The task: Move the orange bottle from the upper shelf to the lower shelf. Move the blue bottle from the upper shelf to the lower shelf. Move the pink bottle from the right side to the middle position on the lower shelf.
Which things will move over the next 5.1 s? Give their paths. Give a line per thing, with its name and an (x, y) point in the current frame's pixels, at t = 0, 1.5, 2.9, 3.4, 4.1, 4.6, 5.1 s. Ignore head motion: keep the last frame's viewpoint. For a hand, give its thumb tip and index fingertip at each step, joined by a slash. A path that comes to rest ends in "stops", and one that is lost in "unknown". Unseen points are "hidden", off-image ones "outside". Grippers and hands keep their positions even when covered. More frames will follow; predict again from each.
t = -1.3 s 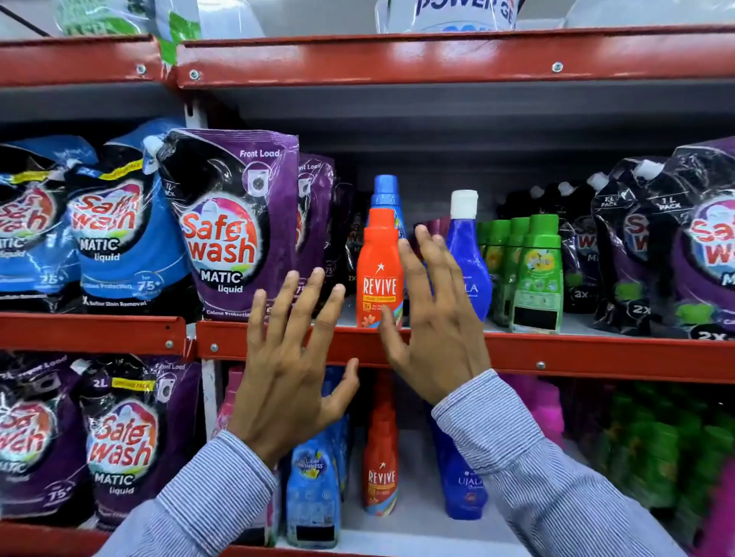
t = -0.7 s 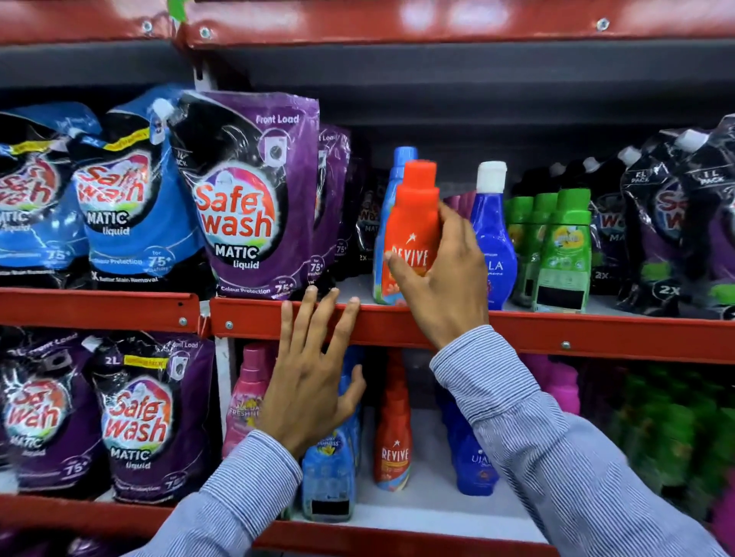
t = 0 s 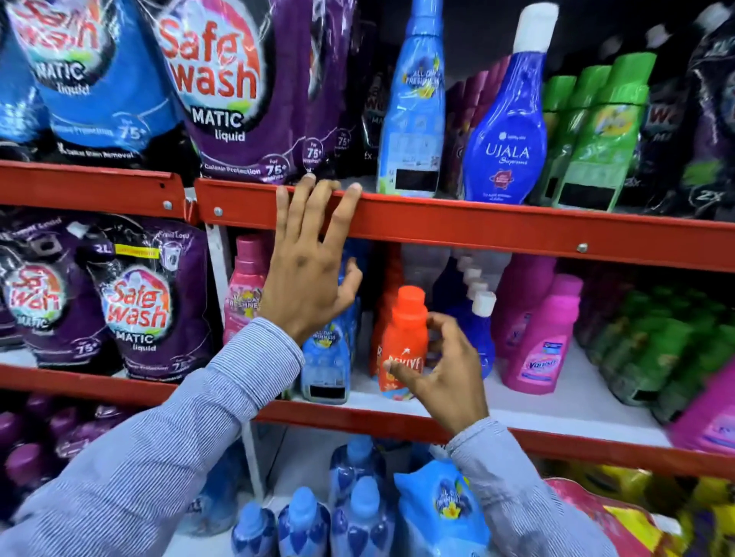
orange Revive bottle: (403, 343) (384, 365) stops
dark blue Ujala bottle with white cap: (511, 121) (511, 121) (482, 357) (477, 368) stops
pink Vanish bottle: (711, 416) (711, 416) (711, 416) (711, 416) (711, 416) outside (576, 349)
left hand: (352, 261)/(348, 183) (428, 270)/(433, 187) (430, 259)/(429, 193) (436, 270)/(431, 193) (576, 492)/(566, 424) (545, 488)/(532, 431) (508, 480)/(505, 433)
right hand: (386, 366)/(417, 322) (474, 170)/(562, 94) (453, 386)/(500, 350) (450, 393)/(500, 349) (664, 419)/outside (684, 416)/outside (549, 389)/(610, 358)

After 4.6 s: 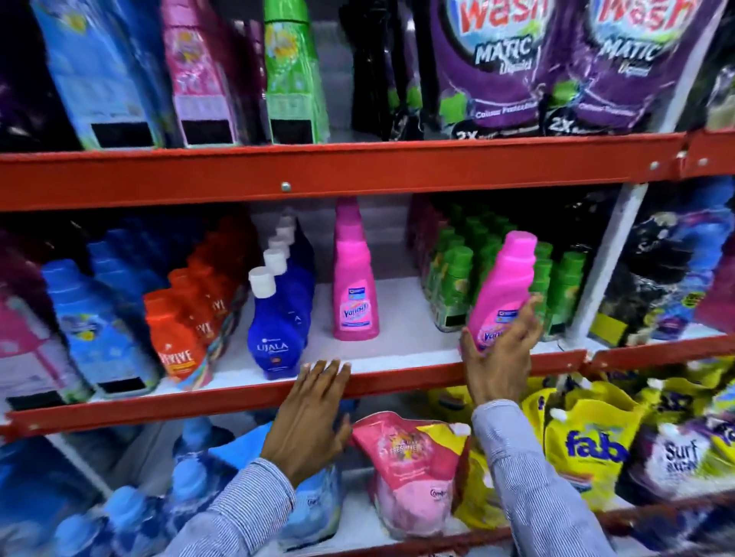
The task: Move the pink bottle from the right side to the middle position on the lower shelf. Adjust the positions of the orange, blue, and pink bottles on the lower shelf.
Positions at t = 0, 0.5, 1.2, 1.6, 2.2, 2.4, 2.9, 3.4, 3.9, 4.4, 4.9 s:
pink Vanish bottle: (503, 295) (365, 290) (345, 303) (359, 305) stops
left hand: (344, 425)/(342, 375) (311, 426)/(315, 383) (252, 422)/(261, 385) (144, 394)/(147, 368) (159, 386)/(155, 343) (169, 387)/(158, 344) (170, 384)/(151, 346) (245, 380)/(242, 337) (254, 377)/(264, 345) (258, 369)/(261, 340) (347, 367)/(334, 329)
right hand: (464, 332)/(533, 299) (336, 334)/(389, 293) (306, 338)/(355, 304) (198, 367)/(195, 341) (207, 363)/(202, 345) (208, 364)/(203, 344) (208, 366)/(211, 345) (302, 359)/(302, 337) (305, 353)/(304, 332) (351, 355)/(350, 344) (380, 347)/(381, 329)

